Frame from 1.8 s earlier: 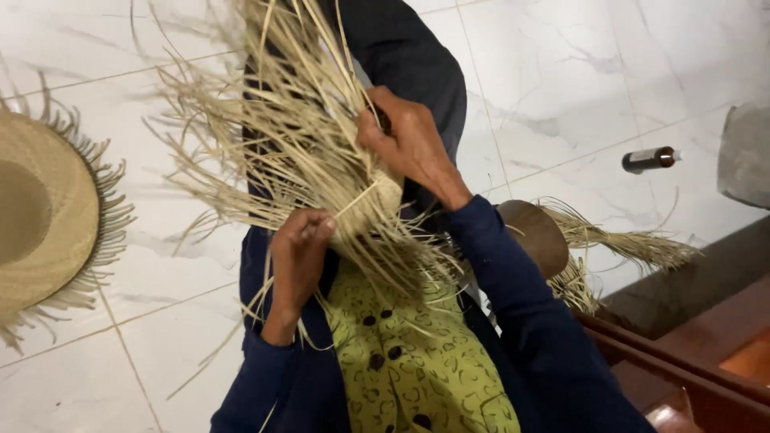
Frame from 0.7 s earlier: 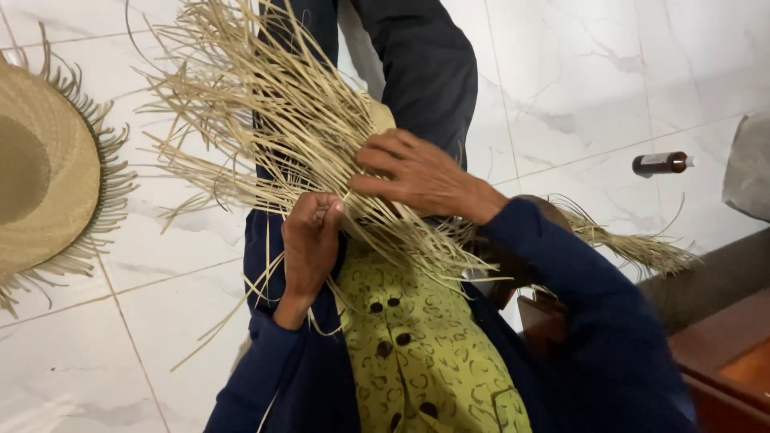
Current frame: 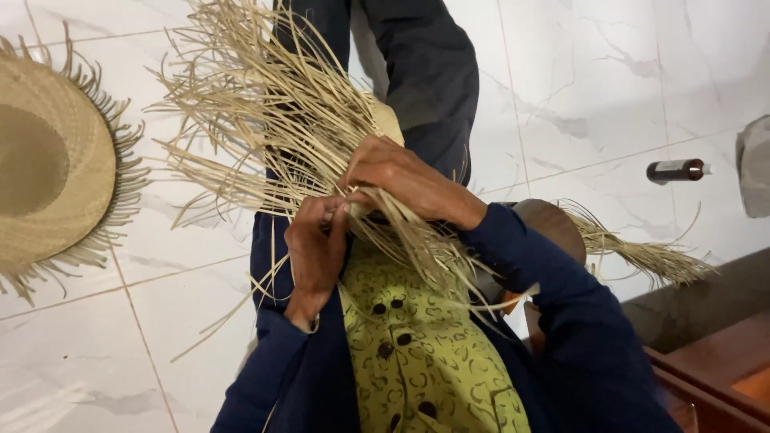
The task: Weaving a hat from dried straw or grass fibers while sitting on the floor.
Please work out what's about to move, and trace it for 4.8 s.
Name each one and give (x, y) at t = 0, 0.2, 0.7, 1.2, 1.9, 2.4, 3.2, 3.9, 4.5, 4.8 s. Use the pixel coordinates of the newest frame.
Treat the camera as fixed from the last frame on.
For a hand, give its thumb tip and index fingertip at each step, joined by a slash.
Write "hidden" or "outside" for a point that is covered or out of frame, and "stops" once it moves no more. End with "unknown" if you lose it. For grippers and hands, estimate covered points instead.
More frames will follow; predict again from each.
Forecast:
left hand: (341, 199)/(344, 199) (341, 198)/(341, 202) (337, 204)/(338, 201) (347, 205)/(339, 202) (344, 202)/(344, 200) (343, 198)/(341, 203) (335, 204)/(344, 203) (361, 203)/(362, 198) (355, 194)/(356, 194) (349, 193)/(354, 211)
right hand: (345, 192)/(348, 188) (330, 206)/(352, 200) (350, 210)/(342, 208) (342, 186)/(317, 160) (327, 192)/(324, 179) (337, 200)/(345, 195) (351, 202)/(336, 194) (358, 198)/(349, 195) (341, 183)/(335, 160) (363, 204)/(349, 169)

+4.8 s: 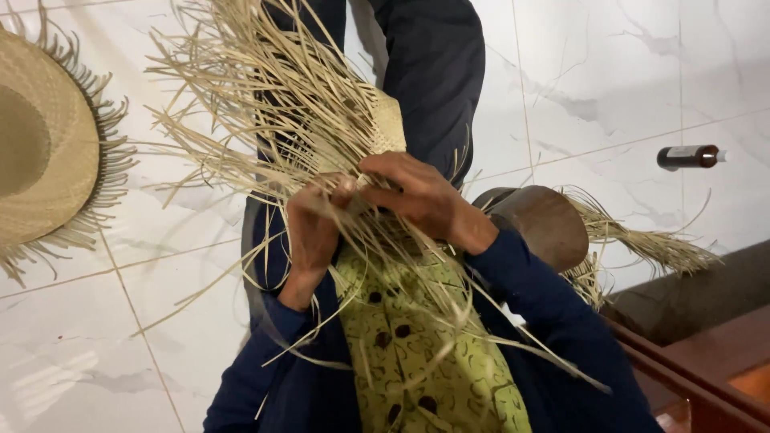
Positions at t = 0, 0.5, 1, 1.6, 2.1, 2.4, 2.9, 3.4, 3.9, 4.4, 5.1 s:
left hand: (352, 182)/(356, 201) (357, 187)/(367, 189) (372, 179)/(362, 194) (370, 160)/(352, 207) (374, 186)/(370, 202) (373, 178)/(366, 192) (379, 171)/(380, 189) (392, 172)/(373, 183) (373, 172)/(365, 187) (372, 175)/(345, 209) (349, 150)/(347, 159)
right hand: (366, 194)/(352, 157) (361, 175)/(362, 189) (362, 169)/(353, 145) (371, 192)/(361, 173) (374, 176)/(356, 157) (377, 188)/(373, 148) (396, 158)/(380, 149) (376, 159)/(375, 160) (382, 169)/(379, 163) (399, 231)/(381, 239) (382, 229)/(403, 257)

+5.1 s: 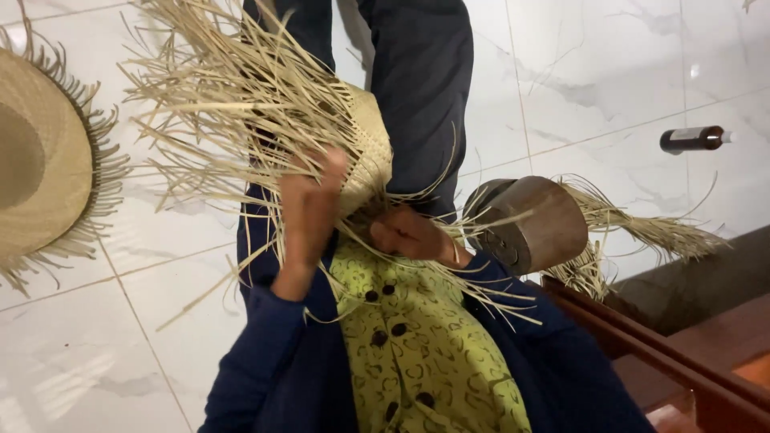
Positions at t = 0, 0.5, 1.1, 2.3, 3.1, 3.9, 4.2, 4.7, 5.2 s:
partly woven straw hat with long loose strands: (342, 144) (339, 144) (338, 144) (349, 150) (337, 149) (324, 151) (320, 151) stops
left hand: (338, 152)/(338, 161) (360, 160)/(334, 209) (365, 172)/(354, 185) (366, 170)/(358, 182) (348, 164)/(332, 181) (306, 215)/(311, 217) (315, 204)/(322, 207) (319, 199)/(321, 200) (325, 205)/(327, 202)
right hand: (375, 229)/(398, 256) (381, 170)/(355, 147) (376, 157)/(367, 152) (305, 279)/(314, 275) (292, 276)/(307, 275) (364, 236)/(338, 225) (366, 195)/(338, 174) (337, 172)/(317, 192) (335, 185)/(317, 194)

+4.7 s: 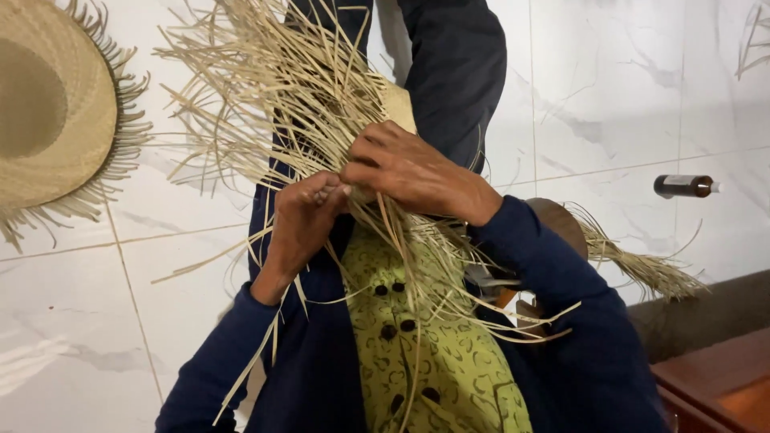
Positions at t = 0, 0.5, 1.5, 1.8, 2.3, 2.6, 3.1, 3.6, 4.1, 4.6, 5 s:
left hand: (346, 191)/(348, 192) (351, 198)/(354, 195) (358, 191)/(360, 191) (354, 183)/(357, 184) (342, 177)/(339, 184) (357, 180)/(355, 178) (347, 179)/(350, 184) (361, 186)/(354, 196) (355, 189)/(355, 185) (349, 181)/(354, 184) (338, 189)/(346, 196)
right hand: (368, 166)/(349, 182) (362, 180)/(347, 185) (371, 213)/(355, 192) (362, 196)/(362, 180) (363, 185)/(357, 182) (363, 191)/(356, 186) (361, 182)/(364, 181) (360, 178)/(354, 169) (357, 177)/(359, 181) (358, 206)/(353, 187) (355, 182)/(345, 182)

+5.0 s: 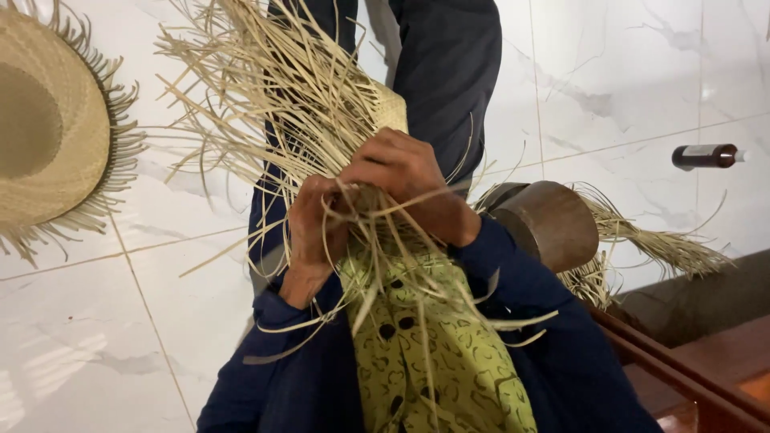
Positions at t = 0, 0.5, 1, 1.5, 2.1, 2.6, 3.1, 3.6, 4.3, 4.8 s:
left hand: (326, 189)/(335, 196) (350, 178)/(356, 186) (349, 189)/(353, 187) (356, 184)/(351, 181) (358, 184)/(364, 195) (376, 175)/(370, 198) (356, 177)/(356, 197) (361, 212)/(368, 187) (371, 178)/(364, 193) (370, 169)/(358, 186)
right hand: (343, 181)/(332, 182) (368, 199)/(356, 175) (359, 167)/(348, 163) (361, 182)/(351, 173) (377, 194)/(365, 182) (364, 173)/(358, 160) (370, 183)/(365, 182) (377, 176)/(360, 176) (367, 169)/(370, 173) (374, 178)/(363, 166)

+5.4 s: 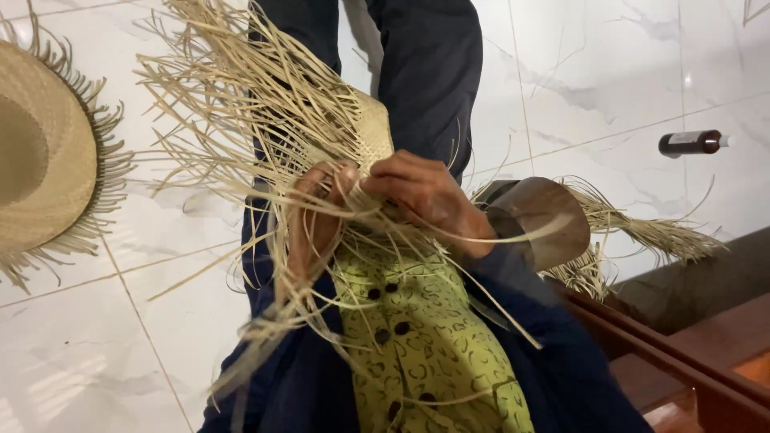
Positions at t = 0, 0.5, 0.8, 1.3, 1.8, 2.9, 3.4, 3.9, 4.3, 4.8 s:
left hand: (355, 172)/(355, 177) (381, 176)/(371, 179) (384, 172)/(361, 194) (368, 181)/(363, 176) (384, 167)/(375, 190) (321, 133)/(310, 159) (337, 141)/(329, 153) (348, 153)/(347, 141) (367, 146)/(358, 151) (363, 149)/(350, 159)
right hand: (377, 192)/(361, 191) (379, 179)/(364, 169) (375, 155)/(368, 153) (375, 162)/(365, 158) (375, 164)/(365, 154) (398, 227)/(378, 242) (398, 213)/(376, 242) (379, 175)/(365, 155) (379, 156)/(356, 126) (372, 152)/(348, 139)

